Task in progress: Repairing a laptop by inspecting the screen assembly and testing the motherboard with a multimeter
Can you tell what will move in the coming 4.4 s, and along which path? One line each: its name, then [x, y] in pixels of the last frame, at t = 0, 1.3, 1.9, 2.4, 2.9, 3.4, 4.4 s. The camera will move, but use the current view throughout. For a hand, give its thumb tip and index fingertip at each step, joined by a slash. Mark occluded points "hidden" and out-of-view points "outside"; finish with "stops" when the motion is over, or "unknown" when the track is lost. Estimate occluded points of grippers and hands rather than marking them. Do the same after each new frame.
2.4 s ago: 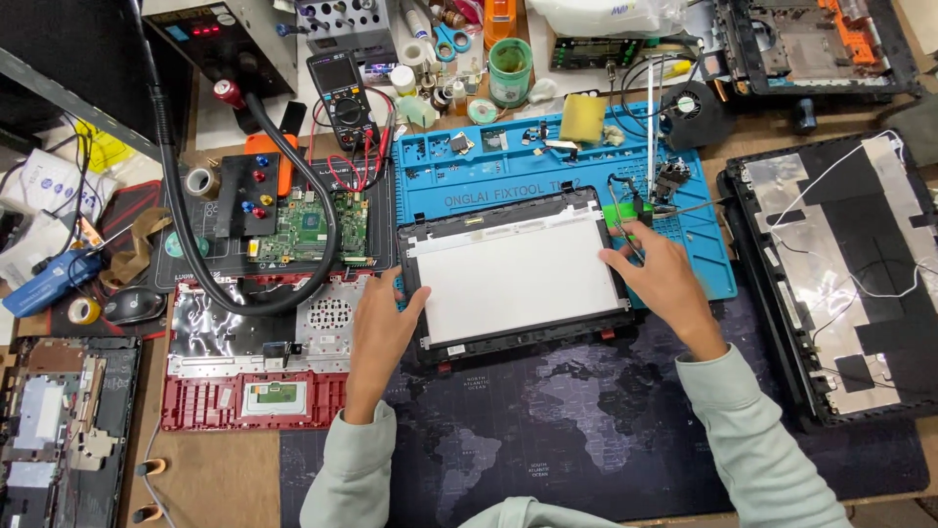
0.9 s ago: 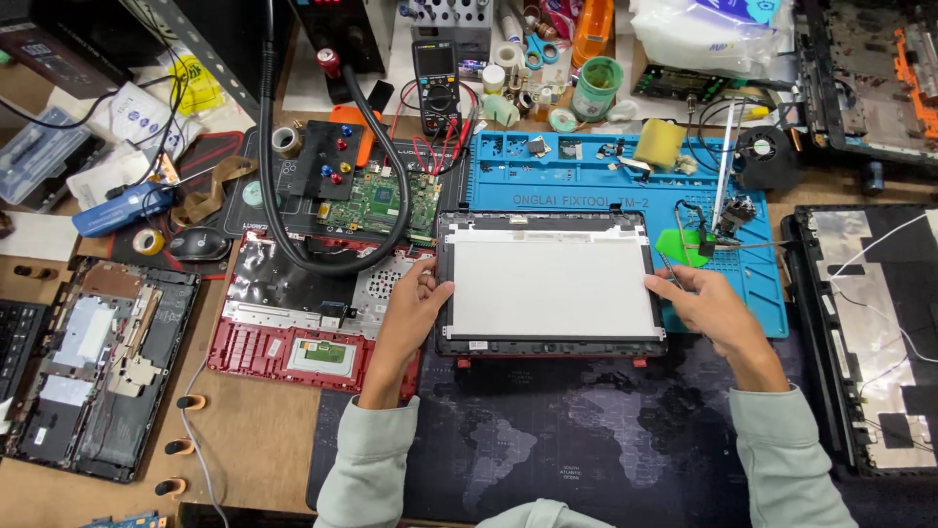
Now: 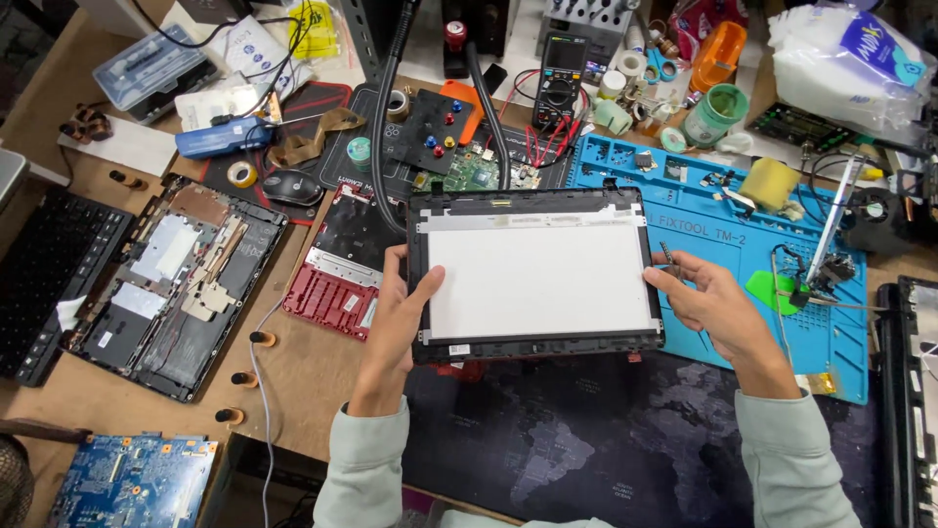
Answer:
laptop screen assembly: [533, 276] [206, 301] [175, 287] stops
red laptop palmrest: [344, 271] [344, 271] [344, 271] [344, 271] [344, 271] [429, 290] [425, 285]
metal tweezers: [676, 273] [327, 213] [262, 196] [248, 201] [277, 209] [504, 340] [529, 360]
left hand: [439, 265]/[425, 254] [126, 371]/[107, 358] [126, 362]/[67, 357] [125, 362]/[72, 361] [170, 332]/[121, 328] [302, 257]/[302, 248] [312, 257]/[297, 241]
right hand: [650, 273]/[646, 254] [315, 237]/[326, 227] [270, 212]/[287, 214] [260, 214]/[274, 223] [274, 224]/[268, 215] [478, 335]/[472, 356] [503, 339]/[496, 321]

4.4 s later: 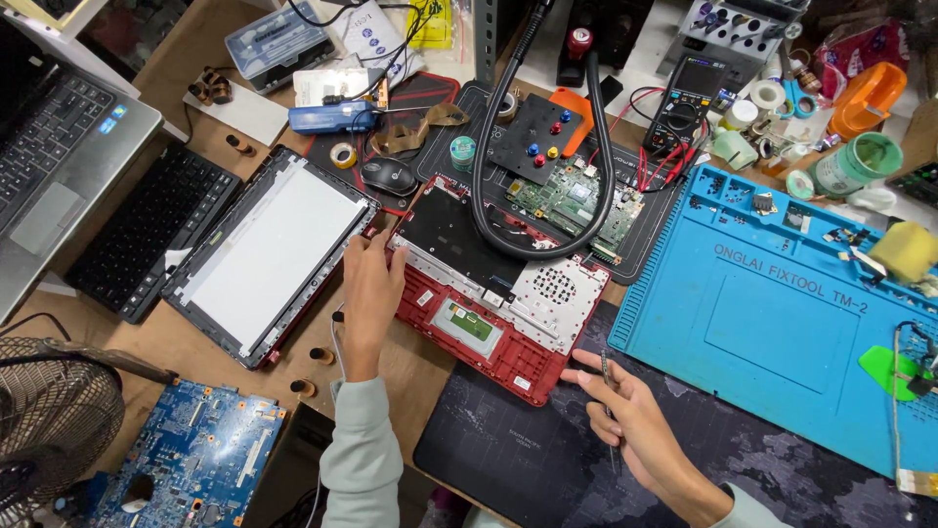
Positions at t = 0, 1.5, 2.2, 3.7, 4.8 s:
red laptop palmrest: [492, 289] [265, 255] [262, 253] [275, 243] [275, 243]
blue motherboard: [193, 458] [193, 458] [193, 458] [186, 471] [238, 416]
metal tweezers: [608, 396] [370, 183] [347, 175] [236, 374] [311, 316]
left hand: [401, 249]/[388, 230] [217, 336]/[195, 335] [226, 329]/[205, 331] [192, 431]/[160, 441] [233, 385]/[191, 378]
right hand: [586, 370]/[576, 347] [375, 204]/[362, 196] [355, 191]/[337, 184] [241, 392]/[243, 386] [294, 341]/[302, 333]

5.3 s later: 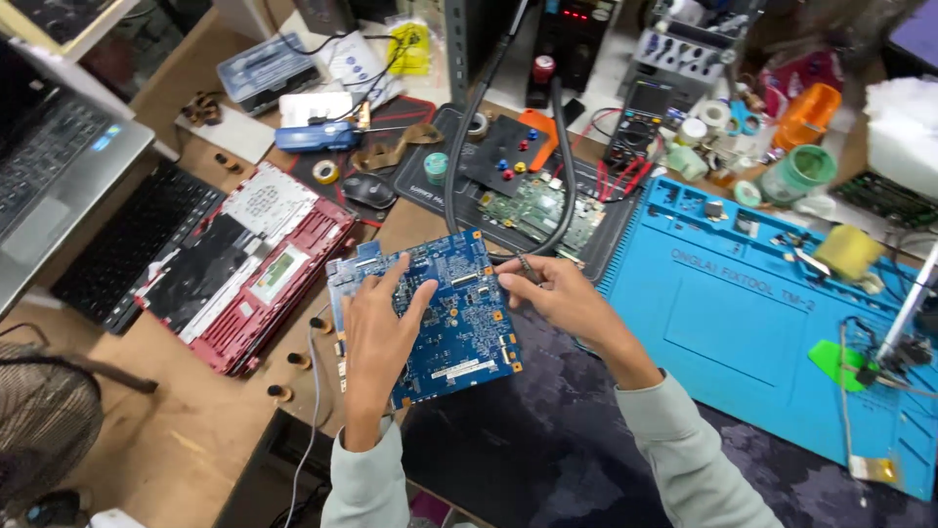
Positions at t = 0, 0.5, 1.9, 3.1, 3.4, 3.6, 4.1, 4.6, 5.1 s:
blue motherboard: [425, 320] [543, 272] [695, 334] [698, 342] [691, 339] stops
metal tweezers: [523, 265] [703, 312] [816, 371] [799, 368] [801, 327] [783, 304] [726, 246] [750, 44] hidden
left hand: [430, 280]/[403, 257] [543, 272]/[582, 269] [634, 298]/[629, 280] [656, 289]/[649, 268] [644, 280]/[646, 256] [659, 260]/[660, 238] [667, 177]/[669, 158] [654, 129]/[658, 122] [646, 124]/[651, 120]
right hand: [502, 278]/[492, 271] [674, 303]/[657, 286] [788, 361]/[789, 350] [777, 354]/[779, 315] [785, 338]/[757, 320] [761, 319]/[743, 319] [741, 241]/[737, 235] [732, 52]/[746, 43] [694, 36]/[704, 25]

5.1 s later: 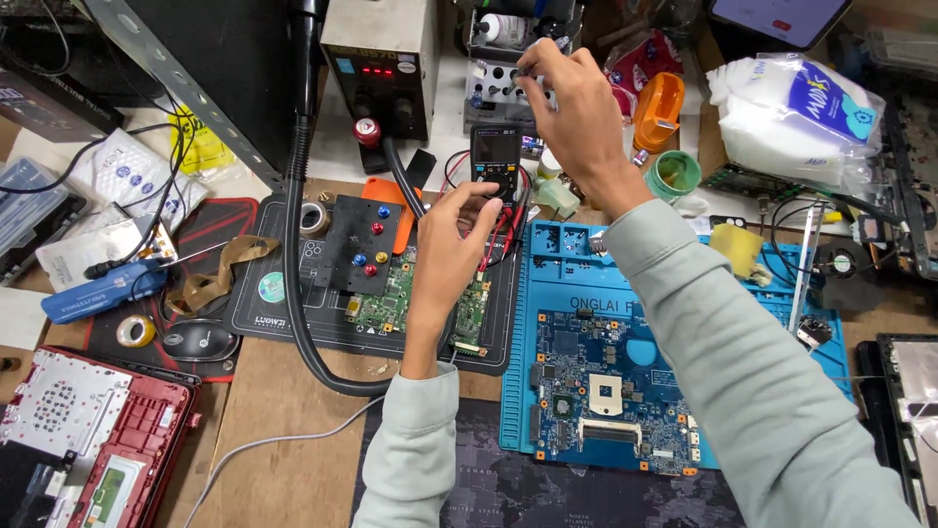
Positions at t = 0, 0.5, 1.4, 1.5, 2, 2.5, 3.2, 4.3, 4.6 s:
left hand: [497, 203]/[502, 190] [492, 202]/[497, 189] [511, 208]/[513, 196] [521, 211]/[524, 201] [586, 236]/[583, 218] [541, 215]/[549, 203] [542, 216]/[548, 205] [532, 214]/[538, 201] [532, 213]/[537, 202]
right hand: [518, 81]/[524, 70] [513, 79]/[515, 67] [525, 92]/[534, 70] [545, 94]/[551, 82] [619, 198]/[624, 196] [509, 104]/[522, 85] [584, 65]/[591, 63] [542, 81]/[548, 76] [543, 97]/[547, 80]

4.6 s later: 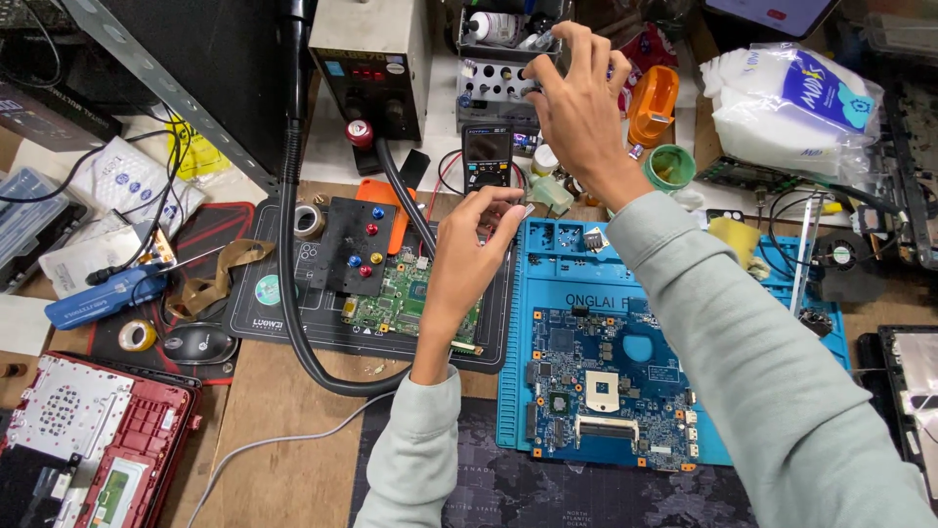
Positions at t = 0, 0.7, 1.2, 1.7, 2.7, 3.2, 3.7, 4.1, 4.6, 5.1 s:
CPU chip: [628, 244] [628, 244] [628, 244] [628, 244] [628, 244] [628, 242] [640, 362] [622, 385] [609, 393] [600, 390]
left hand: [520, 208]/[527, 197] [568, 258]/[588, 237] [550, 338]/[559, 322] [571, 346]/[577, 329] [607, 299]/[610, 279] [607, 325]/[615, 314] [627, 362]/[636, 336] [608, 384]/[615, 358] [588, 414]/[589, 384] [582, 412]/[578, 384]
right hand: [533, 91]/[535, 74] [622, 247]/[629, 248] [704, 385]/[697, 363] [697, 356]/[691, 335] [639, 240]/[641, 227] [640, 238]/[641, 231] [659, 366]/[656, 342] [641, 412]/[641, 371] [631, 410]/[628, 377] [621, 407]/[618, 374]

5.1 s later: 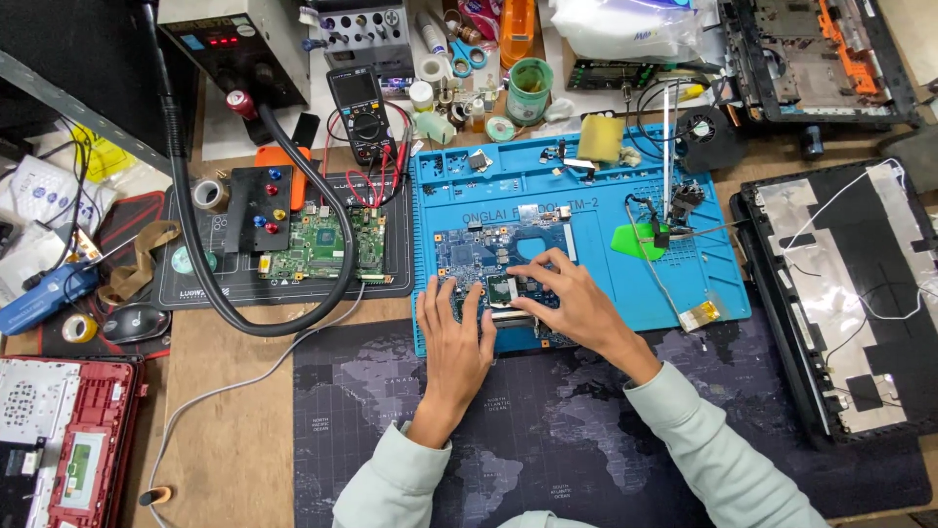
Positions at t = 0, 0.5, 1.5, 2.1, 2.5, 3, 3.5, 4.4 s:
left hand: [485, 311]/[478, 288] [487, 313]/[488, 292] [488, 313]/[490, 289] [489, 312]/[490, 290] [494, 313]/[491, 291] [504, 317]/[496, 294] [475, 239]/[469, 223] [364, 140]/[378, 128]
right hand: [514, 298]/[512, 272] [516, 298]/[512, 269] [536, 297]/[519, 289] [541, 297]/[518, 292] [551, 304]/[520, 295] [561, 312]/[523, 297] [525, 277]/[515, 277] [357, 36]/[360, 27]

